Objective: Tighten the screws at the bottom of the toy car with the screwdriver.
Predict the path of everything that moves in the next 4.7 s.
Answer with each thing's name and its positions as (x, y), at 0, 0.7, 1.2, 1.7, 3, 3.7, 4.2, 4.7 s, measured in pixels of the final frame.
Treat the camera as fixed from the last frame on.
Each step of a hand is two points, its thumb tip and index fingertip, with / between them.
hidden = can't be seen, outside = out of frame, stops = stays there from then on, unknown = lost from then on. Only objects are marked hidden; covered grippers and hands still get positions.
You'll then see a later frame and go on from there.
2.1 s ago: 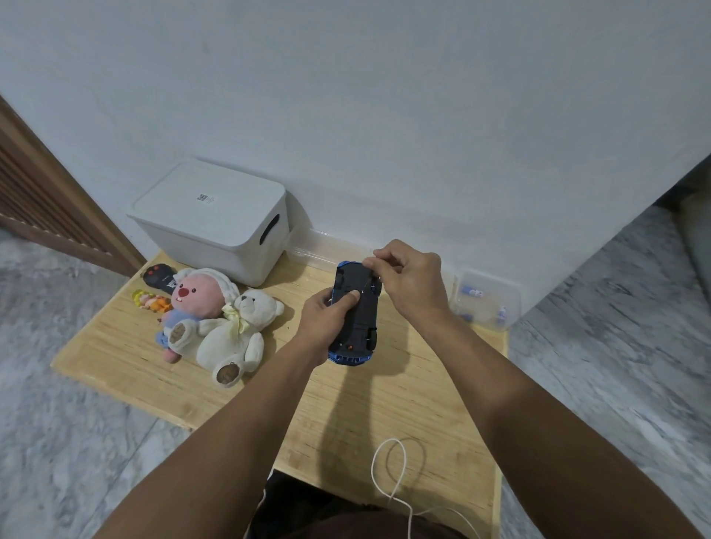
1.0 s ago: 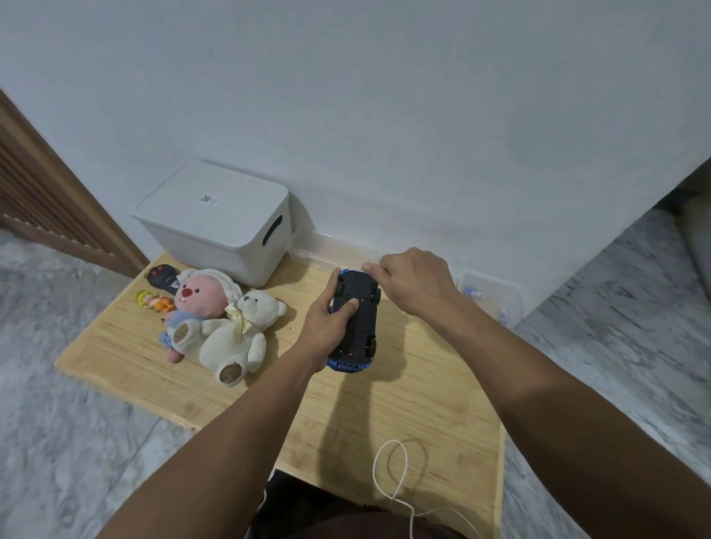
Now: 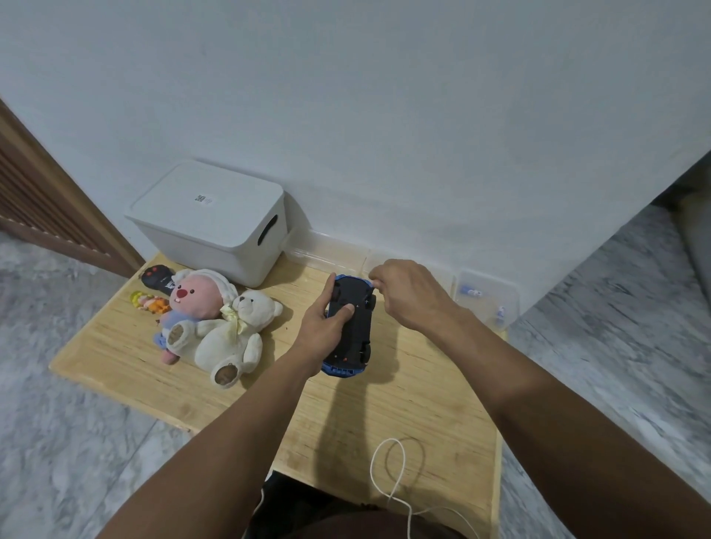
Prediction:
right hand: (382, 283)/(388, 295) (371, 281)/(378, 286) (367, 276)/(377, 287) (375, 266)/(390, 284) (378, 268)/(398, 291) (383, 270)/(396, 284) (375, 262)/(395, 283) (384, 266)/(380, 270)

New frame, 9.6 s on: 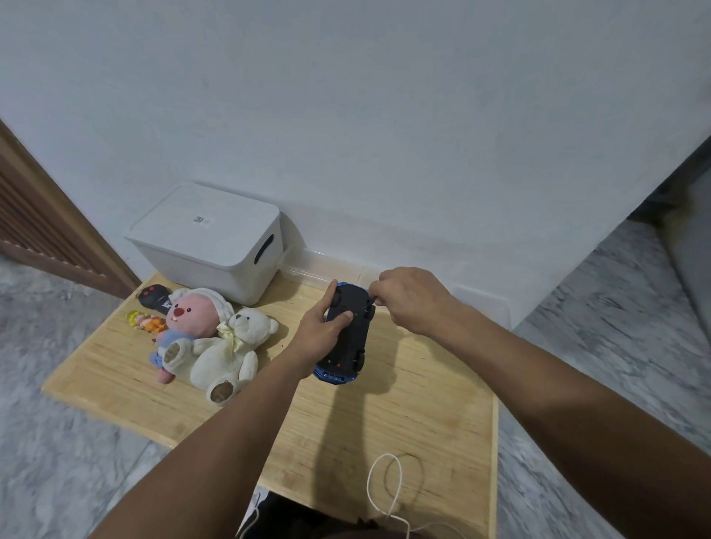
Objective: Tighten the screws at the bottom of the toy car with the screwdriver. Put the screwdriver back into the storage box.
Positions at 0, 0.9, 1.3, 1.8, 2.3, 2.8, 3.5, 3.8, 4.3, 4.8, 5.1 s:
blue toy car: (344, 332) (344, 327) (346, 322) (329, 331) (331, 341) (330, 339) (314, 325) (313, 324) (320, 340) (316, 351) (316, 351)
small black screwdriver: (374, 300) (373, 303) (375, 303) (396, 313) (385, 340) (382, 346) (355, 305) (354, 292) (357, 287) (349, 280) (347, 281)
left hand: (350, 313)/(337, 280) (347, 310)/(333, 271) (348, 307)/(334, 266) (331, 313)/(321, 307) (328, 325)/(326, 330) (320, 327)/(325, 327) (331, 313)/(315, 302) (325, 332)/(314, 301) (320, 370)/(321, 341) (311, 285)/(315, 282) (305, 270)/(312, 272)
right hand: (381, 290)/(373, 293) (388, 297)/(386, 299) (387, 294)/(392, 305) (413, 322)/(406, 316) (396, 345)/(393, 343) (394, 353)/(390, 353) (361, 315)/(358, 311) (363, 301)/(355, 298) (364, 296)/(359, 294) (351, 287)/(346, 287) (348, 289)/(342, 288)

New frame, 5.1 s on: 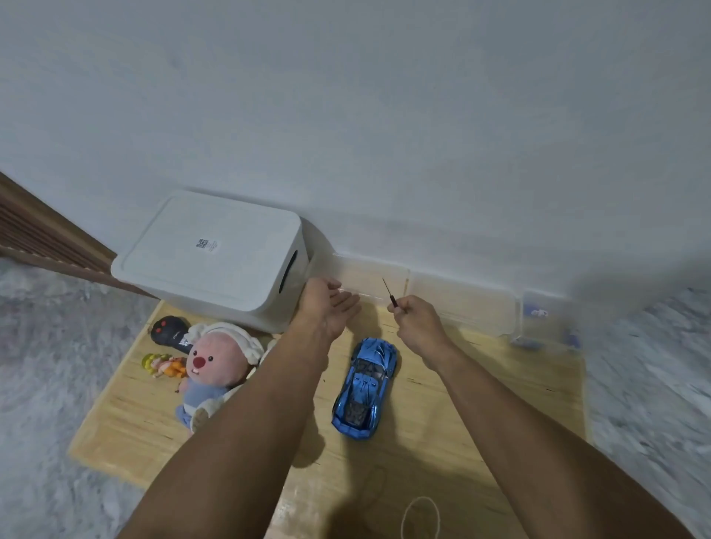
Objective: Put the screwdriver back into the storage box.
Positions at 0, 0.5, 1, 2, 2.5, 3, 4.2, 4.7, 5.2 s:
small black screwdriver: (392, 298) (386, 315) (373, 291) hidden hidden hidden hidden hidden hidden
left hand: (341, 291)/(347, 289) (341, 262)/(348, 275) (351, 252)/(348, 256) (329, 288)/(331, 285) (321, 294)/(328, 278) (354, 340)/(351, 297) (419, 358)/(424, 308) (429, 322)/(407, 277) (424, 333)/(410, 278)
right hand: (395, 307)/(387, 307) (394, 318)/(387, 314) (405, 300)/(392, 287) (395, 304)/(390, 309) (400, 314)/(391, 312) (428, 332)/(429, 297) (471, 357)/(474, 305) (502, 343)/(526, 300) (502, 352)/(527, 302)

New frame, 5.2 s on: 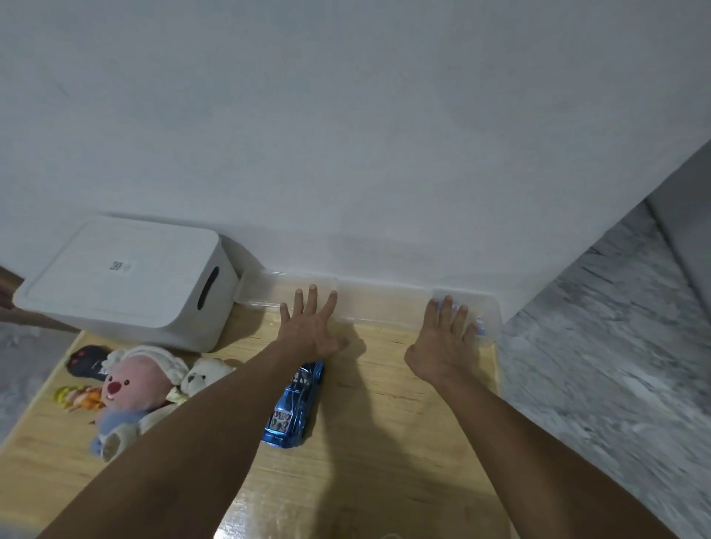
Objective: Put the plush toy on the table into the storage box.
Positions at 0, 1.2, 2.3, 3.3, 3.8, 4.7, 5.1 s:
white storage box lid: (121, 268) (125, 269) (113, 260) (151, 245) (331, 324) (420, 453) (417, 452)
left hand: (348, 337)/(333, 286) (19, 290)/(4, 290) outside/(13, 281) (42, 260)/(23, 258) (239, 334)/(223, 330) (349, 484)/(340, 467) (297, 439)/(291, 435)
right hand: (419, 347)/(437, 298) (151, 309)/(180, 303) (168, 295)/(182, 291) (220, 280)/(231, 274) (415, 378)/(418, 377) (504, 502)/(513, 494) (427, 449)/(435, 450)

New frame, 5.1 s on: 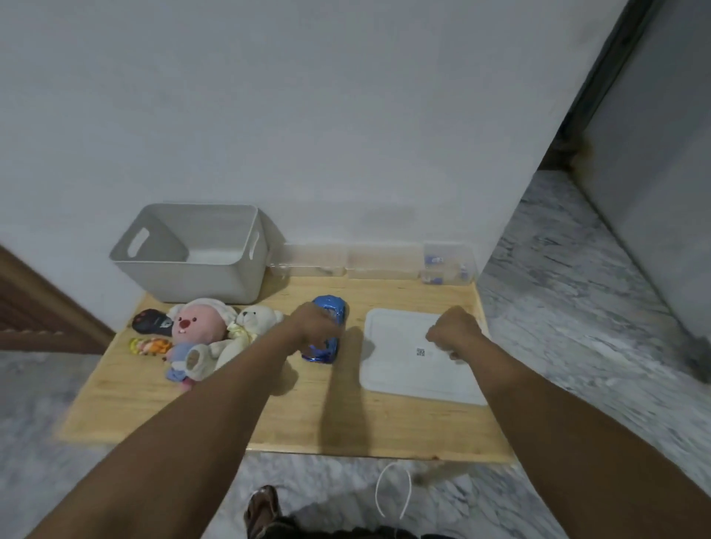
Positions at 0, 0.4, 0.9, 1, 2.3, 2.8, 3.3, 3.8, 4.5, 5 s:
pink plush toy in blue dress: (194, 336) (194, 336) (194, 338) (193, 337) (148, 216) (161, 225) (177, 241) (189, 254) (165, 248) (165, 248)
white teddy bear: (239, 339) (239, 339) (240, 357) (244, 355) (208, 217) (195, 222) (199, 242) (219, 259) (203, 251) hidden
left hand: (338, 333)/(332, 335) (220, 303)/(220, 302) (196, 329)/(194, 309) (193, 329)/(193, 305) (168, 207)/(159, 190) (174, 217)/(156, 205) (183, 239)/(171, 227) (192, 257)/(180, 240) (166, 231)/(159, 233) (124, 269)/(117, 276)
right hand: (433, 336)/(438, 335) (312, 315)/(319, 318) (230, 334)/(251, 319) (231, 335)/(257, 315) (190, 190)/(217, 171) (191, 201)/(205, 174) (197, 230)/(209, 207) (219, 254)/(231, 234) (206, 235)/(212, 232) (168, 249)/(160, 250)

